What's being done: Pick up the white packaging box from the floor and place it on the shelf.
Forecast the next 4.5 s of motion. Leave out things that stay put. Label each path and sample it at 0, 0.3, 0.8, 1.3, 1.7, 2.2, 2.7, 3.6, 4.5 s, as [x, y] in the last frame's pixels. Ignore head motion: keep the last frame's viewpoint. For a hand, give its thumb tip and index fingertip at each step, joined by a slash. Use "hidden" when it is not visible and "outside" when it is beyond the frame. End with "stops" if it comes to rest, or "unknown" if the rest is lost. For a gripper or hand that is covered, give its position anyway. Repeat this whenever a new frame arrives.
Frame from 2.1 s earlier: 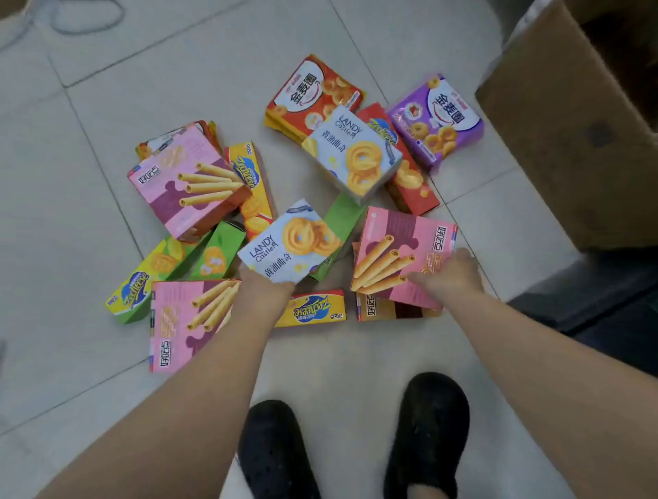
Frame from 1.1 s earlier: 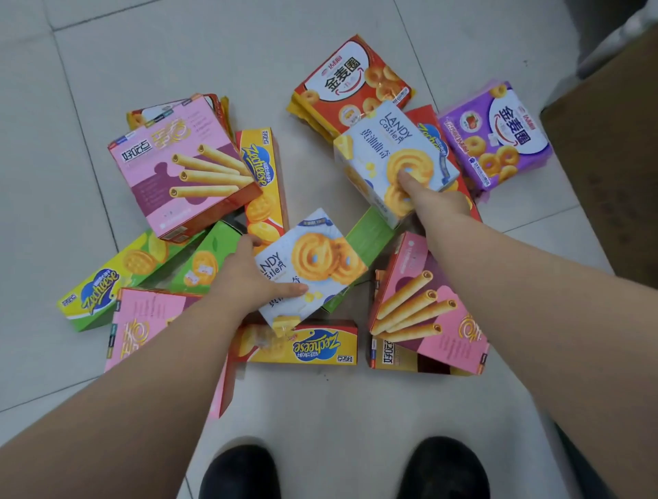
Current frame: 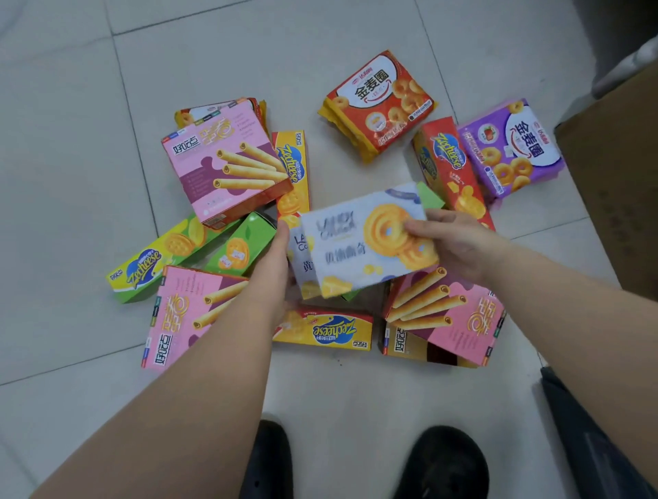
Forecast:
white Landy Castle cookie box: [299, 253] [299, 185] outside hidden hidden hidden hidden hidden hidden
white Landy Castle cookie box: [368, 239] [348, 254] outside hidden hidden hidden hidden hidden hidden
left hand: [286, 222]/[314, 246] [330, 241]/[325, 242] outside unknown
right hand: [399, 227]/[390, 221] [363, 237]/[362, 236] outside unknown

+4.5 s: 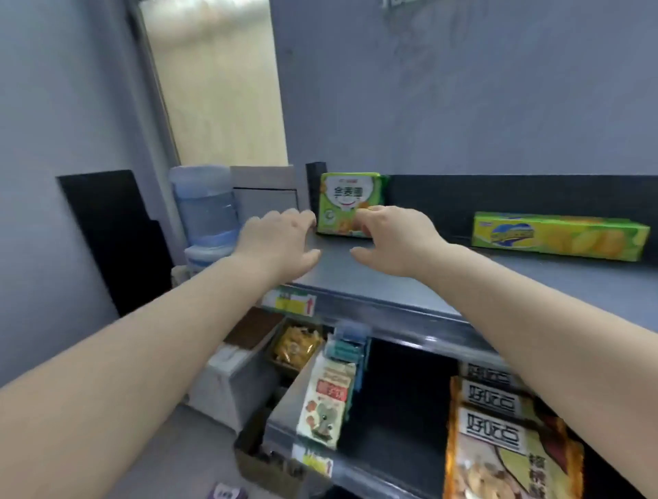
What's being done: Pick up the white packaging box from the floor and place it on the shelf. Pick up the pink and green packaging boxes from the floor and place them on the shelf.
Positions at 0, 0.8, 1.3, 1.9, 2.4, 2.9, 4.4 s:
pink egg roll box: outside outside outside outside outside outside [298, 215]
green Zecheese biscuit box: outside outside outside outside outside outside [425, 261]
left hand: [322, 245]/[311, 223] outside outside outside outside outside [230, 222]/[235, 200]
right hand: [350, 241]/[356, 223] outside outside outside outside outside [428, 310]/[459, 290]

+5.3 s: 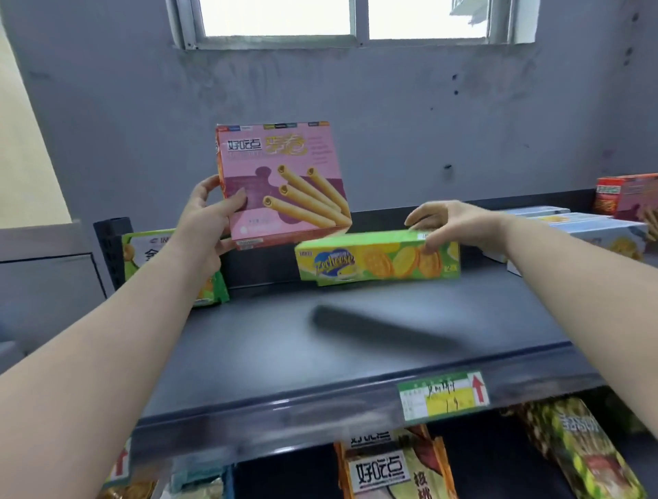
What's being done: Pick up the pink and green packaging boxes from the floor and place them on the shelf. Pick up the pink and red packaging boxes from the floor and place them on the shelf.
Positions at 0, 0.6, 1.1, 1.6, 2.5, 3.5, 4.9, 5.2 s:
pink egg roll box: [284, 184] [307, 187] [421, 168] [443, 209] outside outside hidden hidden
green Zecheese biscuit box: [377, 257] [306, 246] stops
left hand: [246, 191]/[230, 174] [287, 192]/[269, 176] [437, 162]/[380, 149] [402, 182]/[382, 180] [640, 105]/[603, 104] [645, 207]/[625, 200] unknown
right hand: [424, 253]/[403, 230] [390, 192]/[387, 191] [439, 205]/[463, 171] [460, 237]/[450, 211] outside outside unknown

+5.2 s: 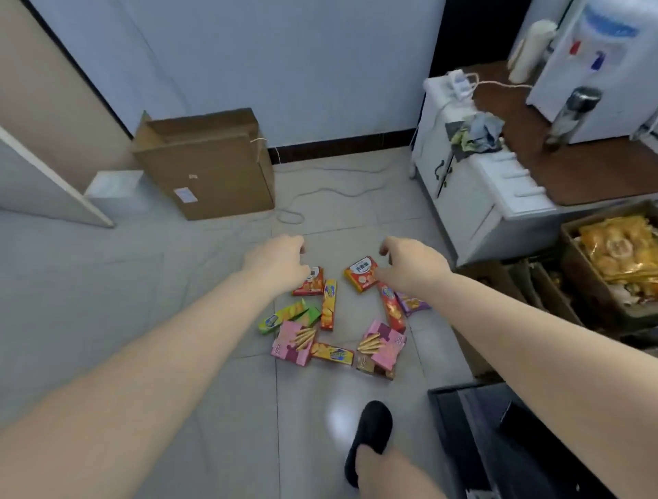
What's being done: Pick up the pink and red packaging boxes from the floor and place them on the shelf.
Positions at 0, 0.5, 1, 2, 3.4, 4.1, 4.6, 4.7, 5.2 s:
pink egg roll box: [294, 343] [294, 343] [292, 345] [286, 214] hidden hidden hidden hidden hidden
red and yellow Zecheese box: [332, 353] [332, 353] [323, 350] [338, 204] hidden hidden hidden hidden hidden
left hand: [304, 263]/[302, 252] [286, 315]/[279, 311] [294, 345]/[284, 361] [280, 217]/[264, 214] unknown
right hand: [375, 265]/[380, 249] [348, 306]/[354, 303] [322, 358]/[329, 346] [339, 219]/[354, 207] unknown

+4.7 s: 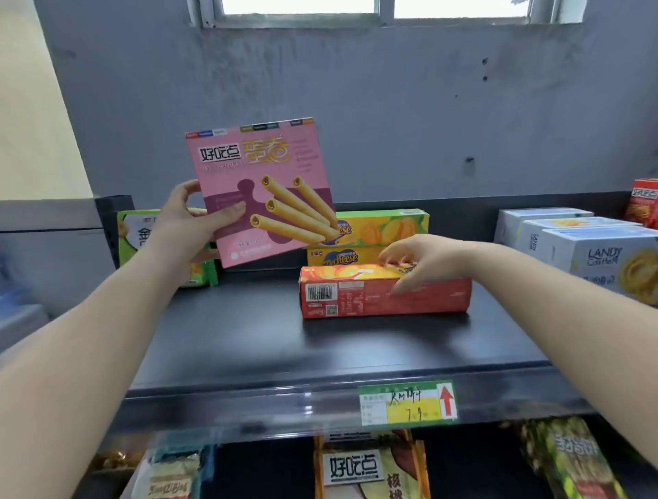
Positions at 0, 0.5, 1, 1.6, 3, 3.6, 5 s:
pink egg roll box: [262, 191] [317, 199] [301, 202] [311, 213] outside outside hidden
red and yellow Zecheese box: [385, 289] [374, 282] [377, 275] [376, 270] [382, 267] stops
left hand: [243, 202]/[213, 180] [287, 216]/[258, 197] [276, 224]/[249, 206] [290, 236]/[262, 215] outside [620, 169]/[602, 140] unknown
right hand: [389, 294]/[376, 260] [440, 286]/[435, 269] [423, 269]/[431, 245] [413, 251]/[444, 229] outside outside/[656, 153] unknown

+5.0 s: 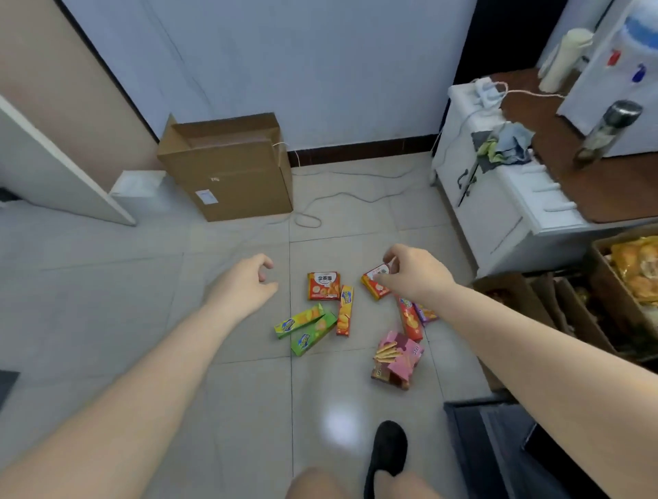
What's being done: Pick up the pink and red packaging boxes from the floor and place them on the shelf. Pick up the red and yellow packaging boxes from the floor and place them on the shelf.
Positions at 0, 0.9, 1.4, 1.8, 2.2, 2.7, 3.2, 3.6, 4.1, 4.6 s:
red ring biscuit packet: [324, 285] [324, 285] [324, 286] [311, 252] [308, 84] outside hidden hidden hidden hidden
red and yellow Zecheese box: [344, 311] [344, 311] [348, 307] [345, 268] [364, 123] outside hidden hidden hidden hidden
left hand: [273, 280]/[272, 266] [310, 296]/[300, 293] [323, 291]/[318, 294] [305, 254]/[304, 257] [286, 82]/[287, 90] outside unknown
right hand: [372, 271]/[383, 260] [331, 303]/[348, 303] [341, 307]/[352, 306] [337, 268]/[349, 264] [345, 130]/[373, 115] outside unknown

